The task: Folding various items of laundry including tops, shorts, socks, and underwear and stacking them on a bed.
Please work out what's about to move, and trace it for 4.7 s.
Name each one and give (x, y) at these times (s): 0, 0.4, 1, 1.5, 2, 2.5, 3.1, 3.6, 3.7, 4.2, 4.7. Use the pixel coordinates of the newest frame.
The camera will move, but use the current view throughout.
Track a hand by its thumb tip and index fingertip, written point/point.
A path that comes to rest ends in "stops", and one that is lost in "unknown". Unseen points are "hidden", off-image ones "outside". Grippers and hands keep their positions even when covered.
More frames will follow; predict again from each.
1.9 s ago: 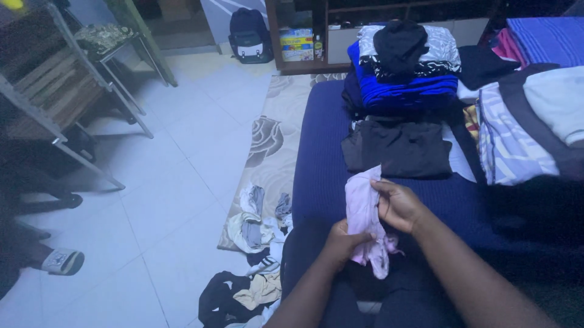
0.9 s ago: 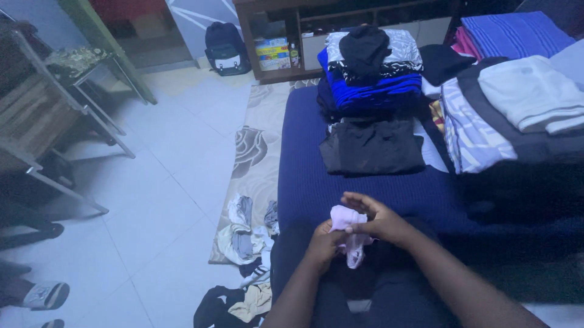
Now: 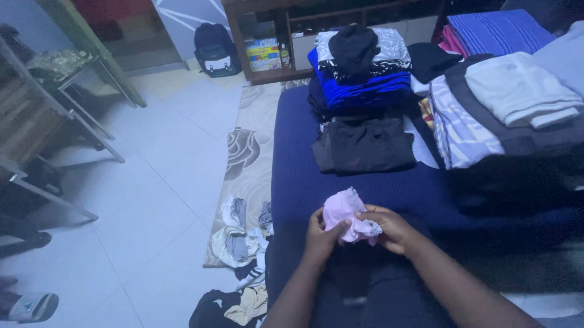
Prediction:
pink underwear: (348, 216) (338, 216) (436, 217) outside outside outside hidden hidden hidden hidden hidden
left hand: (346, 221)/(327, 209) (341, 221)/(337, 210) (425, 242)/(420, 218) (511, 299)/(524, 271) (446, 272)/(451, 247) (436, 257)/(439, 235) (307, 226)/(297, 212) (253, 280)/(248, 273) (257, 300)/(250, 292) (249, 294)/(247, 286) (263, 279)/(263, 281)
right hand: (359, 214)/(350, 210) (360, 204)/(347, 212) (439, 230)/(441, 211) outside outside outside (335, 235)/(342, 188) (256, 232)/(256, 206) (250, 228)/(254, 210) (236, 210)/(248, 201) (237, 205)/(249, 198)

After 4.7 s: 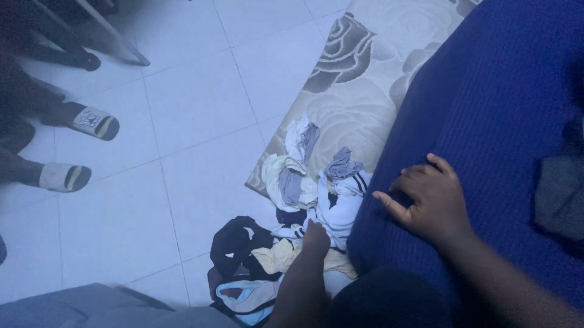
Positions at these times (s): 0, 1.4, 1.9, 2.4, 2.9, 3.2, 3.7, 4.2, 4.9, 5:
long white sock: (334, 217) (326, 208) (372, 268) (531, 327) (497, 259) (484, 265) (480, 277) (481, 275) (505, 321) (496, 318)
long white sock: hidden (345, 257) outside outside outside outside stops
left hand: (324, 241)/(321, 240) (321, 227)/(319, 226) outside outside (420, 323)/(403, 304) outside/(404, 301) outside/(366, 322) outside/(354, 304) outside outside
right hand: (378, 200)/(397, 194) (395, 209)/(413, 204) (408, 317)/(393, 244) outside outside outside outside outside outside outside

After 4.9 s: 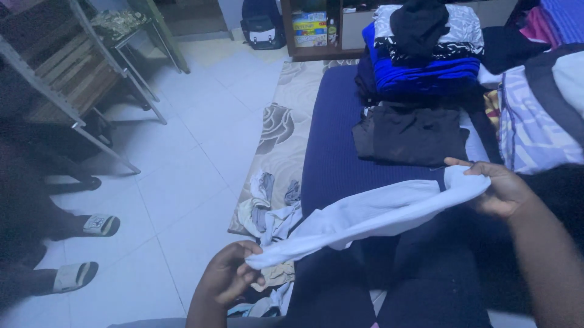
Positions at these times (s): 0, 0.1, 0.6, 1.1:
long white sock: (374, 217) (373, 219) (363, 208) (358, 212)
left hand: (248, 252)/(263, 254) (248, 245)/(267, 238) (274, 228)/(284, 233) (274, 241)/(280, 242)
right hand: (466, 173)/(452, 164) (459, 168)/(447, 166) (443, 172)/(449, 171) (430, 180)/(437, 184)

